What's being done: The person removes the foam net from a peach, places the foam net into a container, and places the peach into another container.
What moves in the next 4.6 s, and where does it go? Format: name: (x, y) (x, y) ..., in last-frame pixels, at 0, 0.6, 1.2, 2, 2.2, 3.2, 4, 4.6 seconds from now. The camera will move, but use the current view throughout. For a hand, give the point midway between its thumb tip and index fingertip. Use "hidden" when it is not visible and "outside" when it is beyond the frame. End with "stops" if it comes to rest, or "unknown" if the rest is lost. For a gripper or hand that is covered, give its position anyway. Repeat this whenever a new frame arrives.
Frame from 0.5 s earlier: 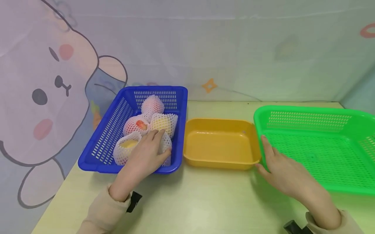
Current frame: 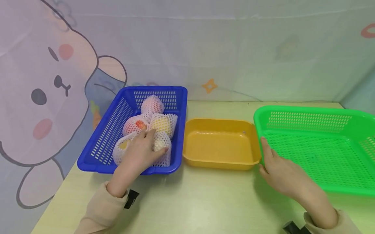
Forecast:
white foam net sleeve: (161, 149) (161, 149) (162, 149) (162, 147) (162, 147) (162, 145) (163, 143) (163, 140)
left hand: (161, 137) (162, 143) (162, 146) (162, 143) (162, 142) (162, 141) (163, 139) (164, 136)

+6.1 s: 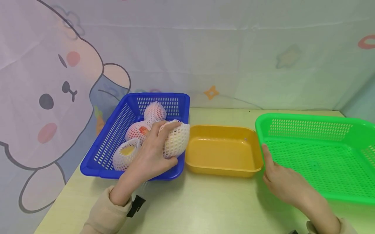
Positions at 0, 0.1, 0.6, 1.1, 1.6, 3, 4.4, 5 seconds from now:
yellow-red speckled peach: (174, 141) (174, 141) (177, 140) (182, 142) (187, 147) (203, 160) (219, 181) (221, 182)
white foam net sleeve: (175, 140) (176, 139) (179, 139) (183, 140) (188, 145) (204, 159) (221, 180) (222, 181)
left hand: (177, 140) (177, 139) (176, 136) (179, 140) (184, 145) (199, 159) (215, 176) (215, 176)
right hand: (258, 155) (258, 155) (255, 156) (253, 155) (251, 155) (248, 154) (233, 175) (231, 173)

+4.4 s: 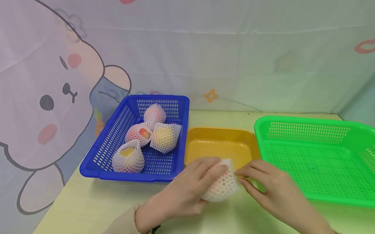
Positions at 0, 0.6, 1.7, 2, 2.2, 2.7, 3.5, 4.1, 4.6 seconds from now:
yellow-red speckled peach: (219, 183) (221, 184) (222, 186) (223, 185) (224, 186) (225, 186) (227, 185) (230, 182) (234, 179)
white foam net sleeve: (220, 181) (222, 183) (221, 188) (221, 189) (222, 189) (222, 190) (222, 189) (223, 186) (223, 181)
left hand: (214, 178) (215, 178) (219, 182) (221, 183) (221, 183) (221, 184) (217, 180) (211, 174) (209, 172)
right hand: (232, 176) (231, 175) (225, 179) (224, 180) (224, 180) (223, 182) (224, 181) (229, 181) (232, 176)

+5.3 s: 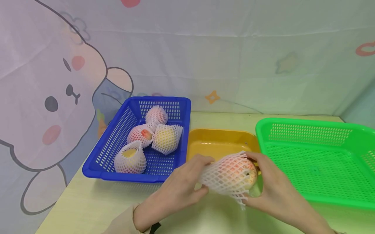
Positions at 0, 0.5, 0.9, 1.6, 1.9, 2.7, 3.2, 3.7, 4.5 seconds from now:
yellow-red speckled peach: (240, 174) (243, 172) (245, 171) (248, 168) (250, 167) (254, 165) (257, 162) (263, 159) (275, 158)
white foam net sleeve: (227, 176) (229, 175) (229, 173) (231, 171) (230, 170) (230, 168) (229, 167) (227, 163) (222, 154)
left hand: (207, 170) (207, 169) (207, 169) (205, 170) (205, 169) (204, 168) (203, 166) (202, 166) (203, 159)
right hand: (238, 173) (239, 171) (241, 169) (244, 167) (244, 165) (247, 163) (251, 160) (256, 158) (267, 158)

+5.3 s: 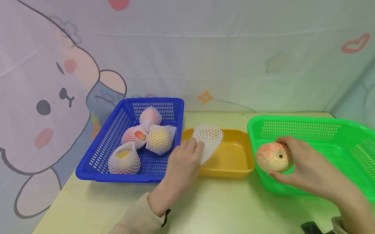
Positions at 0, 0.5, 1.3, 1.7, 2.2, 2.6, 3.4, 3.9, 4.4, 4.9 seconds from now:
yellow-red speckled peach: (274, 158) (280, 160) (279, 163) (278, 164) (276, 166) (276, 166) (275, 168) (275, 169) (274, 168) (271, 162)
white foam net sleeve: (206, 142) (204, 140) (200, 142) (198, 142) (198, 142) (200, 144) (202, 150) stops
left hand: (194, 147) (196, 145) (198, 144) (198, 144) (198, 144) (201, 151) (208, 156) (208, 157) (208, 157) (210, 154)
right hand: (266, 158) (271, 159) (271, 162) (269, 163) (268, 165) (267, 165) (266, 166) (267, 169) (265, 165) (265, 159)

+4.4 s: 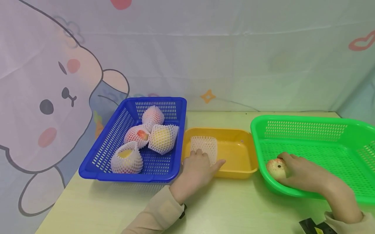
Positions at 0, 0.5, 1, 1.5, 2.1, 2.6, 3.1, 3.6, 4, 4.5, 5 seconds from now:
yellow-red speckled peach: (278, 170) (275, 163) (272, 152) stops
left hand: (211, 157) (212, 155) (212, 154) (213, 152) (214, 152) (215, 152) (214, 149) (212, 147) (210, 144) (205, 148) (197, 148)
right hand: (268, 166) (269, 160) (267, 159) (267, 159) (268, 154) (263, 150) (255, 154) (250, 154) (250, 152) (252, 150) (252, 149)

